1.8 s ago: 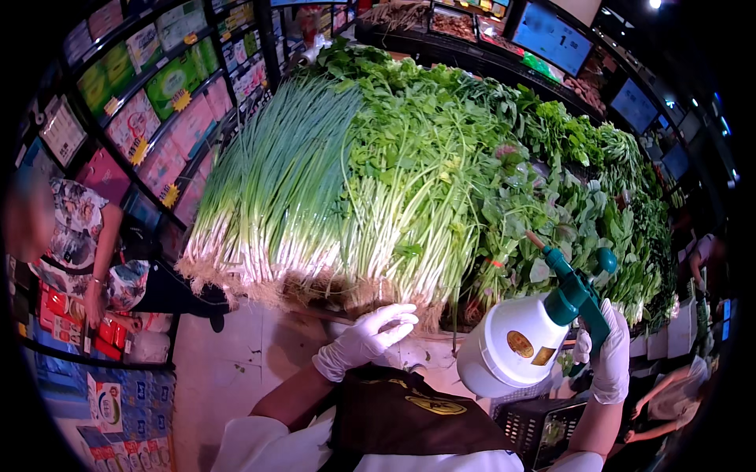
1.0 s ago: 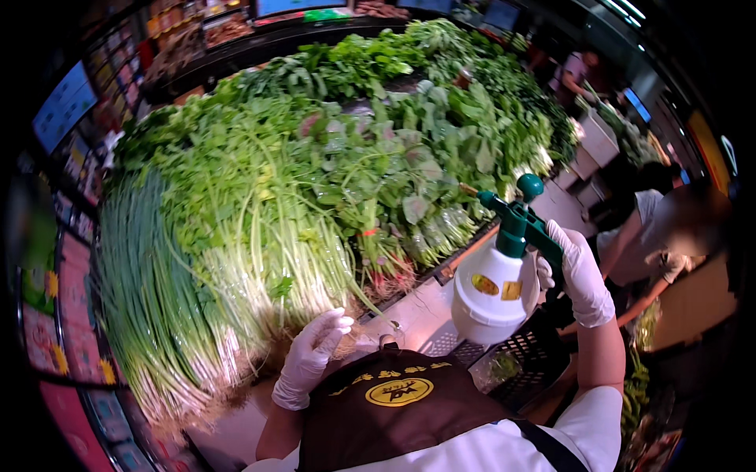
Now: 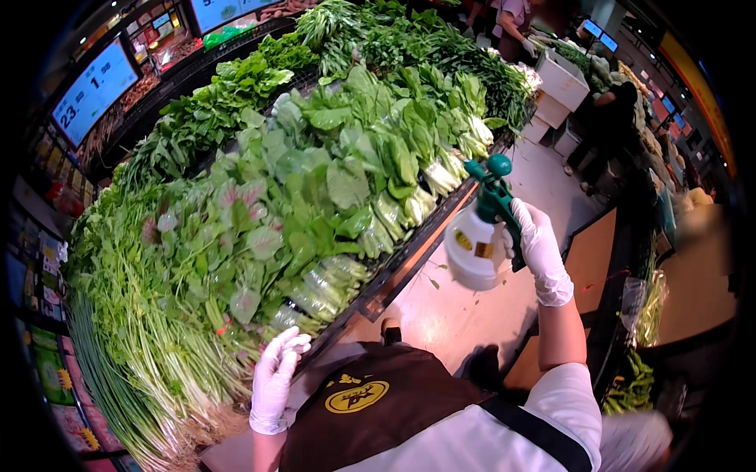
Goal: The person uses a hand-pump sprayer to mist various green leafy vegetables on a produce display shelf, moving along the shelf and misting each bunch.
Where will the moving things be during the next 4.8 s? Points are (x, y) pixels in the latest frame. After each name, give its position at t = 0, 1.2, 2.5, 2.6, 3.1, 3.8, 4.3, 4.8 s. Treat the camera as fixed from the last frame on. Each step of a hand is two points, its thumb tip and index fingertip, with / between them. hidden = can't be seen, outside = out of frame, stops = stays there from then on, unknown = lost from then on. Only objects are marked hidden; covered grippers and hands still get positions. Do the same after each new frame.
white hand-pump sprayer with green top: (482, 230) (529, 75) (490, 5) (496, 43) (504, 70) (518, 77) (477, 98) (542, 131)
left hand: (291, 350)/(293, 330) (531, 138)/(523, 131) (533, 155)/(528, 153) (534, 152)/(530, 150) (469, 147)/(463, 145) (395, 199)/(392, 196) (391, 233)/(389, 230) (385, 224)/(382, 220)
right hand: (512, 200)/(501, 219) (536, 43)/(538, 64) (510, 13)/(511, 27) (510, 13)/(511, 27) (506, 20)/(505, 25) (515, 36)/(512, 49) (474, 65)/(484, 96) (549, 95)/(551, 115)

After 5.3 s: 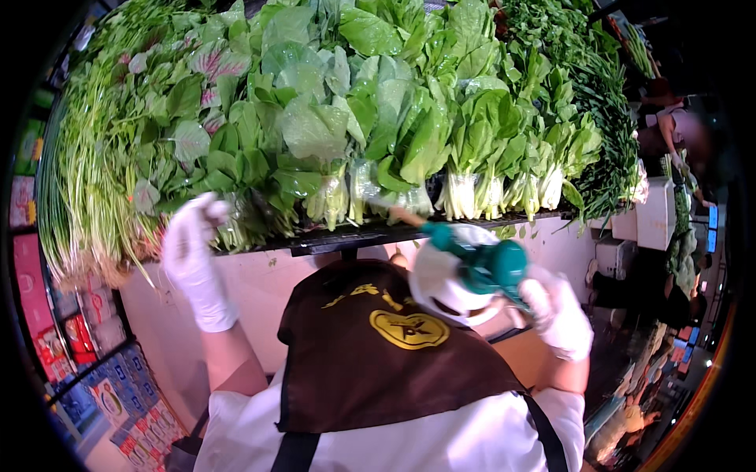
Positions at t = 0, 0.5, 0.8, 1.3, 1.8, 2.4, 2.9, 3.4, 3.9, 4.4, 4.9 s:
white hand-pump sprayer with green top: (463, 275) (548, 301) (580, 315) (527, 321) (551, 317) (464, 323) (530, 321) (586, 338) (625, 311) (648, 276) (664, 248)
left hand: (192, 211)/(204, 196) (306, 221)/(289, 205) (328, 178)/(296, 168) (348, 178)/(334, 163) (364, 179)/(344, 169) (244, 290)/(233, 273) (287, 241)/(283, 217) (460, 234)/(466, 209) (535, 235)/(543, 213) (563, 164)/(568, 145) (559, 134)/(554, 114)
right hand: (521, 278)/(507, 292) (587, 295)/(568, 305) (613, 315)/(595, 319) (567, 319)/(549, 330) (601, 313)/(580, 316) (544, 313)/(511, 324) (563, 320)/(541, 321) (612, 345)/(595, 346) (638, 324)/(627, 323) (676, 280)/(660, 287) (679, 247)/(667, 251)

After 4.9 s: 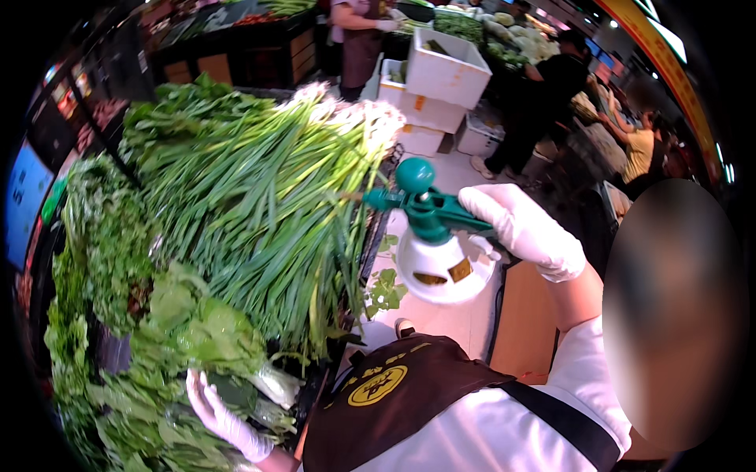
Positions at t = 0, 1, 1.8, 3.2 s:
white hand-pump sprayer with green top: (439, 248) (501, 171) (409, 84) (259, 46)
left hand: (207, 389)/(189, 374) (487, 225)/(470, 197) (426, 118)/(408, 114) (277, 62)/(265, 63)
right hand: (464, 195)/(458, 224) (515, 162)/(514, 174) (433, 62)/(427, 62) (265, 23)/(263, 31)

